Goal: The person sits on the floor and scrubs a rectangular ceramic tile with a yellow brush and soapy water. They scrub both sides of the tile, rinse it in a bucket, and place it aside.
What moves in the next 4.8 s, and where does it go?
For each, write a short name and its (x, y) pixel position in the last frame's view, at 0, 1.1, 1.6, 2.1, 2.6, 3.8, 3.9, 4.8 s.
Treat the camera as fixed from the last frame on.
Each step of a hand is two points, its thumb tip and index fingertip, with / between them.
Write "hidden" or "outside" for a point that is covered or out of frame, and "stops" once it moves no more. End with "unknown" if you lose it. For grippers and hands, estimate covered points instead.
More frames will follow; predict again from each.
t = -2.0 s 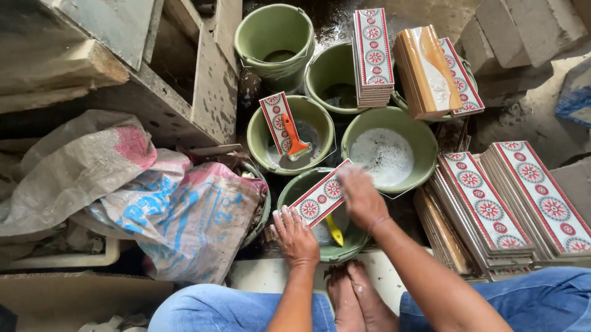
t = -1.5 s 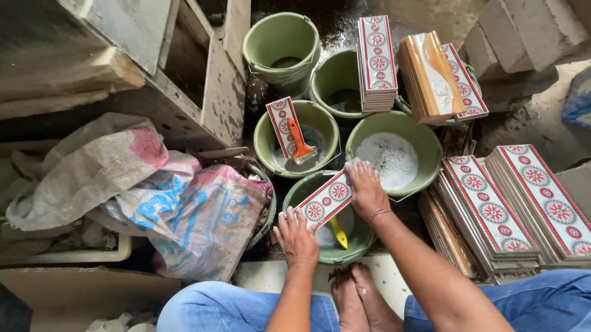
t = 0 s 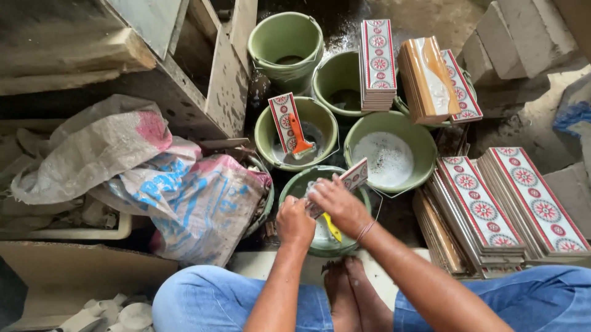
red and white patterned ceramic tile: (338, 187) (336, 191) (312, 203) (309, 209) (310, 208) (298, 186) (298, 186) (336, 186)
small gray scrubbing cloth: (314, 190) (361, 161) (309, 191) (305, 196) (315, 194) (312, 175) (314, 174) (369, 156)
left hand: (307, 212)/(306, 204) (313, 216)/(313, 205) (315, 201)/(318, 200) (311, 206)/(314, 204) (315, 206)/(318, 205) (300, 185)/(289, 175) (292, 185)/(281, 175) (304, 202)/(323, 215)
right hand: (327, 201)/(307, 192) (358, 172)/(356, 153) (314, 203)/(302, 198) (316, 208)/(300, 202) (329, 206)/(315, 200) (311, 186)/(313, 175) (320, 188)/(320, 177) (377, 165)/(373, 148)

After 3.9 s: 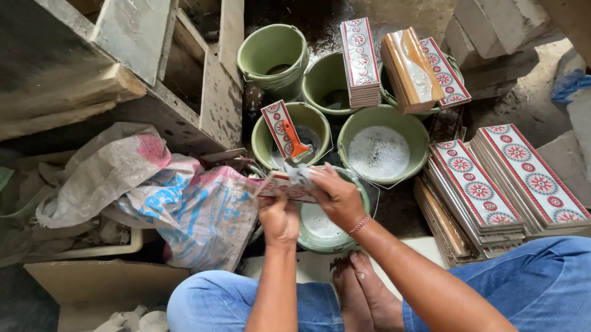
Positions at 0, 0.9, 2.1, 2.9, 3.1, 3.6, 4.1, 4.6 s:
red and white patterned ceramic tile: (290, 188) (326, 183) (312, 198) (305, 199) (301, 193) (291, 189) (272, 186) (301, 194)
small gray scrubbing cloth: (299, 174) (351, 151) (309, 179) (298, 181) (336, 159) (320, 183) (354, 184) (352, 168)
left hand: (284, 188)/(273, 179) (300, 203)/(320, 214) (318, 194)/(315, 192) (314, 195)/(313, 190) (298, 193)/(293, 186) (290, 184)/(271, 175) (248, 184)/(233, 173) (233, 194)/(266, 170)
right hand: (307, 187)/(305, 176) (360, 158)/(352, 142) (318, 186)/(303, 181) (305, 190)/(293, 188) (338, 163)/(333, 151) (318, 191)/(315, 177) (354, 182)/(353, 177) (346, 179)/(349, 161)

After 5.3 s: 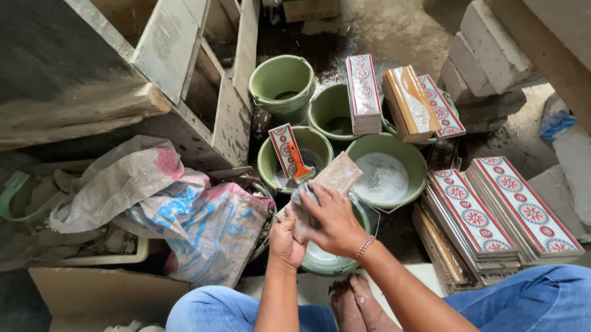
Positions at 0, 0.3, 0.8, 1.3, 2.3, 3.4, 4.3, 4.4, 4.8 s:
small gray scrubbing cloth: (304, 196) (308, 212) (312, 212) (305, 214) (302, 216) (325, 192) (309, 203) (344, 166) (323, 197)
left hand: (290, 202)/(298, 198) (296, 206)/(305, 204) (300, 207)/(308, 206) (292, 210)/(300, 210) (287, 218)/(297, 216) (280, 216)/(292, 207) (288, 217)/(300, 208) (287, 217)/(303, 204) (281, 209)/(295, 205)
right hand: (303, 235)/(300, 195) (308, 226)/(308, 202) (311, 216)/(313, 202) (308, 221)/(307, 208) (309, 220)/(307, 208) (318, 195)/(327, 190) (313, 206)/(312, 196) (358, 174)/(348, 162) (328, 202)/(327, 194)

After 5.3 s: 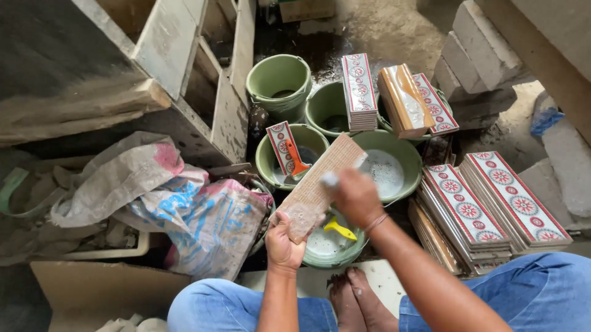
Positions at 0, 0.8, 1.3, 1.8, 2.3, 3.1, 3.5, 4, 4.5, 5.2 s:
red and white patterned ceramic tile: (319, 187) (319, 188) (316, 185) (312, 174) (309, 206) (283, 204) (280, 202) (284, 204) (286, 197) (343, 158)
small gray scrubbing cloth: (330, 181) (313, 179) (311, 203) (340, 184) (320, 191) (325, 172) (329, 162) (324, 189) (358, 183) hidden
left hand: (281, 208)/(295, 197) (287, 209)/(294, 202) (278, 202)/(290, 195) (282, 202)/(292, 196) (296, 198)/(287, 191) (263, 200)/(265, 197) (259, 207)/(262, 199) (263, 210)/(263, 202) (270, 201)/(273, 197) (334, 146)/(322, 142)
right hand: (327, 185)/(335, 183) (312, 184)/(317, 177) (311, 209)/(313, 202) (345, 163)/(341, 172) (320, 205)/(312, 191) (322, 176)/(329, 171) (328, 169)/(332, 163) (322, 193)/(325, 188) (359, 177)/(356, 182) (367, 165)/(371, 169)

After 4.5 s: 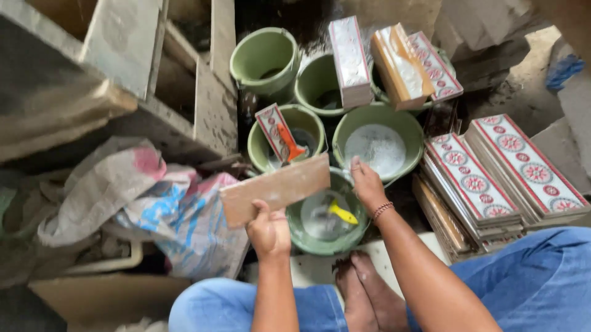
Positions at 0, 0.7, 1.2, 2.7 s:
red and white patterned ceramic tile: (276, 190) (338, 137) (338, 130) (347, 135)
left hand: (259, 196)/(263, 191) (326, 126)/(313, 123) (339, 136)/(333, 114) (339, 118)/(343, 119)
right hand: (353, 158)/(352, 163) (365, 141)/(371, 145) (362, 119)/(356, 131) (376, 157)/(376, 161)

